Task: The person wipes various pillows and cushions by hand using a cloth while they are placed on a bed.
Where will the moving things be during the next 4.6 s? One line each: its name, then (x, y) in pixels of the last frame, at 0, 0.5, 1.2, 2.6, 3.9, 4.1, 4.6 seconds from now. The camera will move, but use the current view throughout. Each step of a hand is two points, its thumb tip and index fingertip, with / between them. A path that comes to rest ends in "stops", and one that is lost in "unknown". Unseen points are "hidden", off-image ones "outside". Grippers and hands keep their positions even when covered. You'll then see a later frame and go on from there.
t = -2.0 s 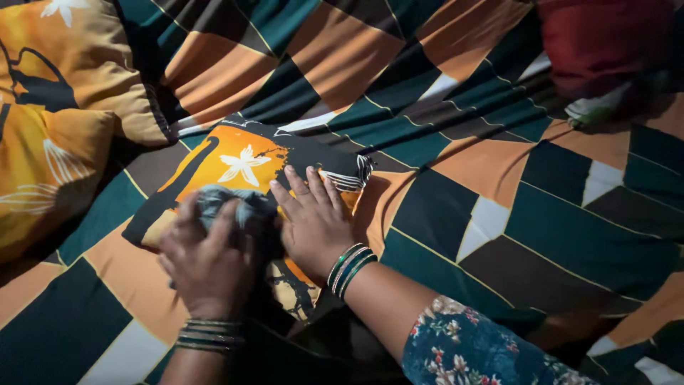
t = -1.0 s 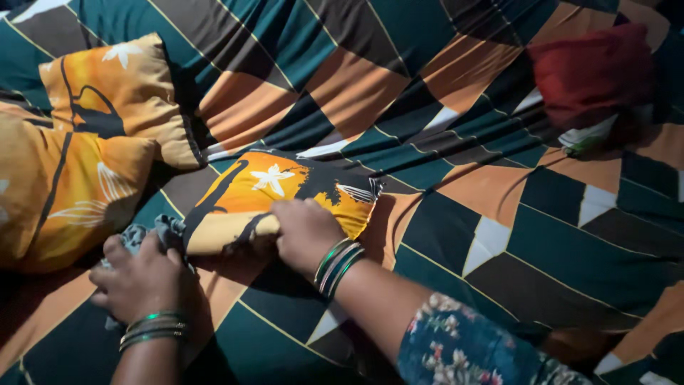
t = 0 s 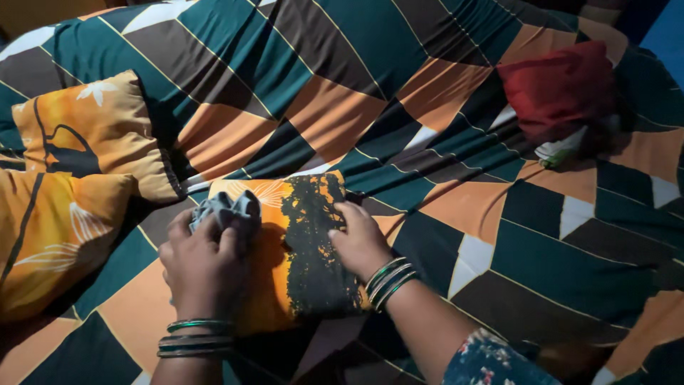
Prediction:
grey-blue wiping cloth: (227, 212) (254, 214) (279, 236) (247, 188) (247, 170) (214, 185) (255, 177)
small orange cushion with black tree print: (286, 251) (282, 241) (279, 244) (294, 240) (304, 239) (295, 242) (338, 210)
left hand: (235, 232)/(224, 219) (271, 236)/(262, 212) (291, 257)/(289, 231) (263, 209)/(254, 188) (271, 182)/(260, 172) (228, 204)/(211, 191) (263, 186)/(256, 183)
right hand: (335, 232)/(339, 207) (298, 257)/(301, 220) (306, 248)/(303, 222) (310, 226)/(310, 194) (314, 208)/(317, 186) (308, 212)/(314, 187) (369, 196)/(376, 180)

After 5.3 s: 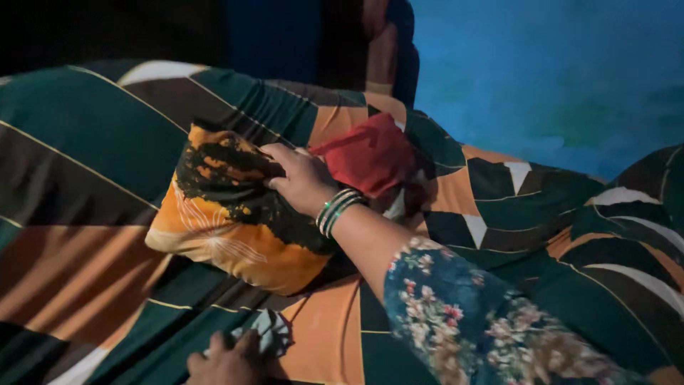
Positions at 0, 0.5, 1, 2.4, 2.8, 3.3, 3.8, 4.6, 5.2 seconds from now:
grey-blue wiping cloth: (262, 334) (273, 316) hidden outside outside outside outside outside outside
small orange cushion with black tree print: (244, 209) (261, 198) (222, 224) stops
left hand: (256, 358)/(252, 328) (275, 334)/(263, 319) (206, 358)/(197, 340) outside outside outside outside outside outside
right hand: (270, 183)/(264, 147) (280, 235)/(287, 192) (158, 361)/(151, 292) outside outside outside outside outside outside

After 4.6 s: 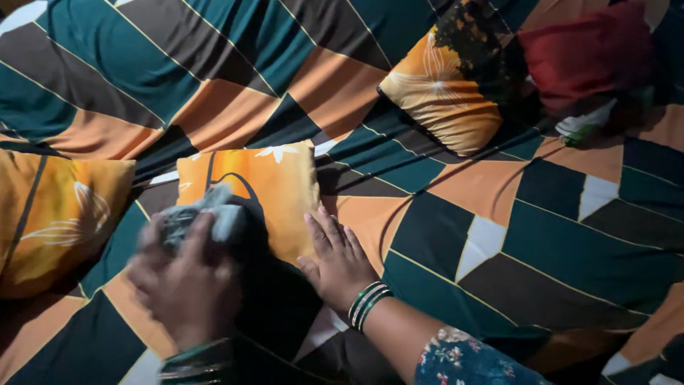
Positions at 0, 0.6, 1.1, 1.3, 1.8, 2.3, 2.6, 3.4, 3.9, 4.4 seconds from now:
grey-blue wiping cloth: (201, 220) (174, 248) (290, 238) (273, 236) (140, 255) (257, 205) (205, 186) (235, 179) (193, 167) (244, 120)
left hand: (224, 260)/(208, 222) (194, 286)/(173, 254) (302, 263)/(305, 236) (283, 275)/(285, 243) (159, 284)/(141, 261) (293, 232)/(284, 203) (222, 209)/(210, 189) (273, 188)/(262, 181) (207, 174)/(193, 164) (257, 138)/(251, 129)
right hand: (302, 262)/(312, 216) (302, 263)/(312, 216) (310, 266)/(313, 224) (311, 258)/(309, 227) (304, 255)/(312, 212) (283, 242)/(282, 210) (274, 244)/(277, 205) (280, 212)/(283, 194) (276, 212)/(280, 181) (294, 195)/(292, 176)

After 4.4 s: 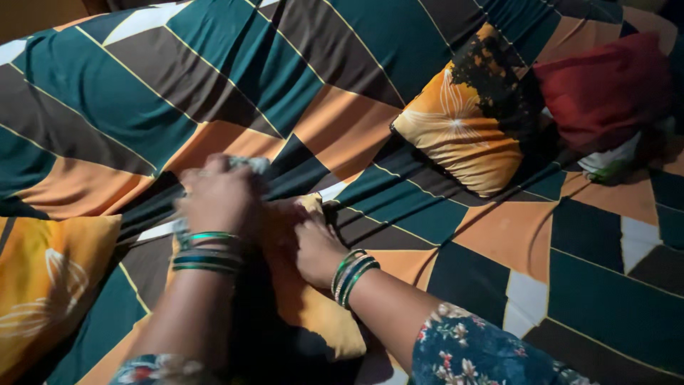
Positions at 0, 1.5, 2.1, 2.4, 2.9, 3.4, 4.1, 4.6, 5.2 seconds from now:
grey-blue wiping cloth: (242, 170) (141, 276) (125, 320) (238, 309) (138, 341) (258, 276) (212, 206) (281, 232) (255, 188)
small orange cushion with elephant print: (267, 283) (256, 289) (243, 289) (240, 288) (246, 290) (237, 287) (259, 276) (252, 269) (272, 262)
left hand: (257, 189)/(249, 179) (166, 286)/(164, 276) (138, 347)/(119, 327) (274, 344)/(260, 302) (151, 367)/(122, 355) (279, 316)/(284, 275) (224, 216)/(204, 204) (331, 241)/(337, 234) (274, 189)/(264, 178)
right hand: (301, 248)/(296, 226) (282, 247)/(292, 213) (303, 298)/(311, 256) (308, 302)/(312, 260) (307, 308)/(311, 262) (313, 324)/(328, 254) (318, 310)/(321, 256) (323, 309)/(330, 251) (329, 301)/(332, 253)

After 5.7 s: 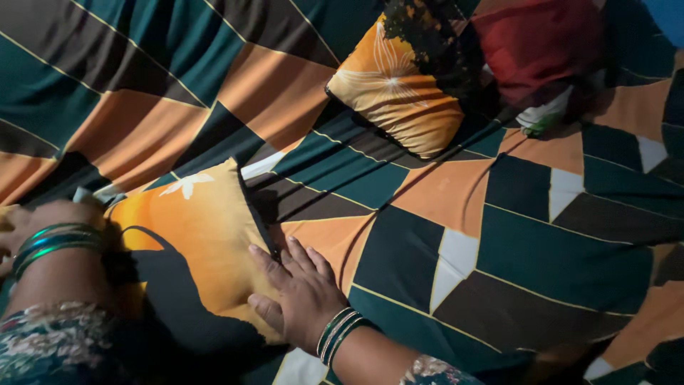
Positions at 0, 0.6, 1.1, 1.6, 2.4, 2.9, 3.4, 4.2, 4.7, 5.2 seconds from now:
grey-blue wiping cloth: (91, 200) (188, 266) (12, 335) (125, 342) outside outside (166, 356) (165, 322) (56, 316) (159, 311)
small orange cushion with elephant print: (176, 262) (150, 290) (150, 298) (146, 306) (117, 191) (173, 286) (141, 303) (153, 300) (182, 301) (166, 311)
left hand: (100, 195)/(62, 193) (187, 286)/(197, 264) (30, 355)/(3, 344) (157, 379)/(129, 346) outside outside (196, 381)/(185, 352) (195, 368)/(166, 334) (78, 352)/(49, 335) (189, 345)/(161, 321)
right hand: (253, 298)/(256, 243) (250, 308)/(255, 249) (239, 316)/(244, 258) (184, 382)/(157, 340) (169, 204)/(178, 181) (255, 258)/(263, 245) (207, 349)/(203, 280) (221, 338)/(216, 282) (230, 338)/(229, 276) (255, 302)/(231, 262)

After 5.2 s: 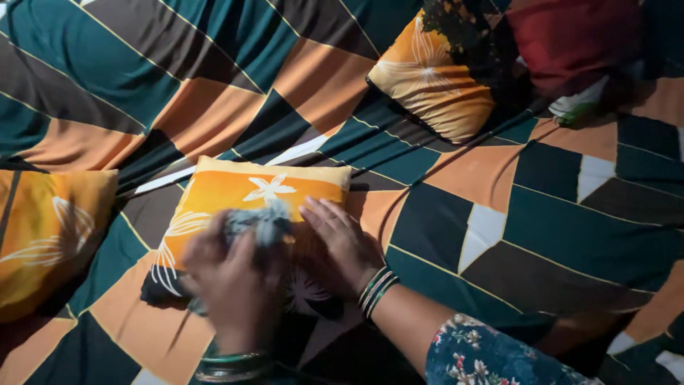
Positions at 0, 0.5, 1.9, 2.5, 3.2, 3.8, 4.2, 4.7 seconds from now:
grey-blue wiping cloth: (256, 227) (196, 210) (163, 202) (262, 176) (162, 195) (246, 161) (193, 166) (170, 183)
small orange cushion with elephant print: (256, 233) (270, 220) (269, 223) (252, 229) (264, 220) (254, 226) (272, 230) (265, 229)
left hand: (276, 254)/(258, 234) (210, 234)/(191, 217) (175, 213)/(150, 202) (286, 183)/(300, 170) (168, 205)/(158, 198) (302, 159)/(287, 146) (234, 156)/(211, 145) (184, 191)/(150, 180)
right hand: (319, 234)/(301, 204) (311, 234)/(311, 198) (309, 214)/(313, 180) (317, 197)/(323, 179) (318, 188)/(327, 159) (318, 198)/(319, 168) stops

